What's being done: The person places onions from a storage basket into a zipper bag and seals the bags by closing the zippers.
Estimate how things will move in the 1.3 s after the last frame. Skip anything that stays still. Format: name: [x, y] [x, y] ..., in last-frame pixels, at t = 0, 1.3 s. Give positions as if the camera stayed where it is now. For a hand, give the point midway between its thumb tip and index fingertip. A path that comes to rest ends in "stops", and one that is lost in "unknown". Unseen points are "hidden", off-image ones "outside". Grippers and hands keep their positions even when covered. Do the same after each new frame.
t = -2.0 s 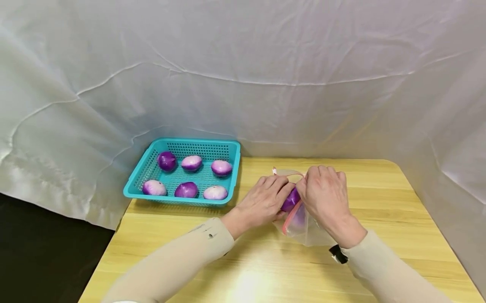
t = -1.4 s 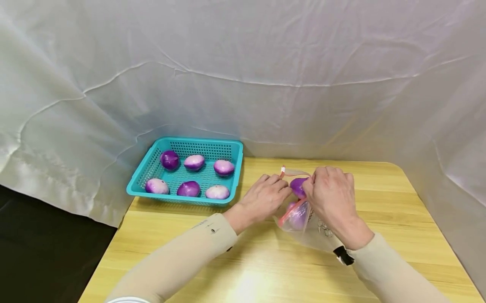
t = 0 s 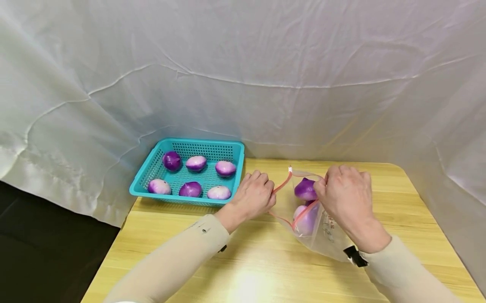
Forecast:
left hand: [271, 192] [227, 178]

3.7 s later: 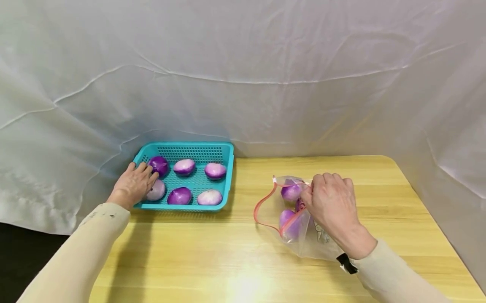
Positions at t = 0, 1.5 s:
pale purple-white onion: [155, 190] [164, 168]
left hand: [149, 182] [161, 167]

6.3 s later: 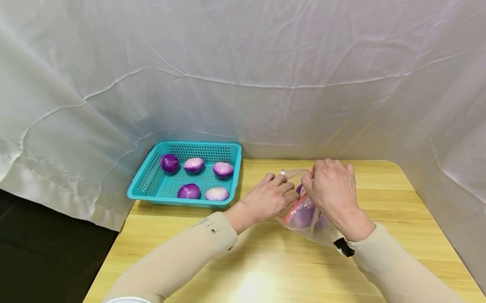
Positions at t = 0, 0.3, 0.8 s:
left hand: [292, 199] [281, 193] [261, 186]

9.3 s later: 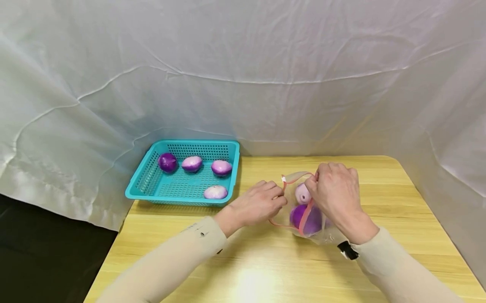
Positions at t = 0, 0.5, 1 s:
left hand: [282, 204] [253, 188] [231, 179]

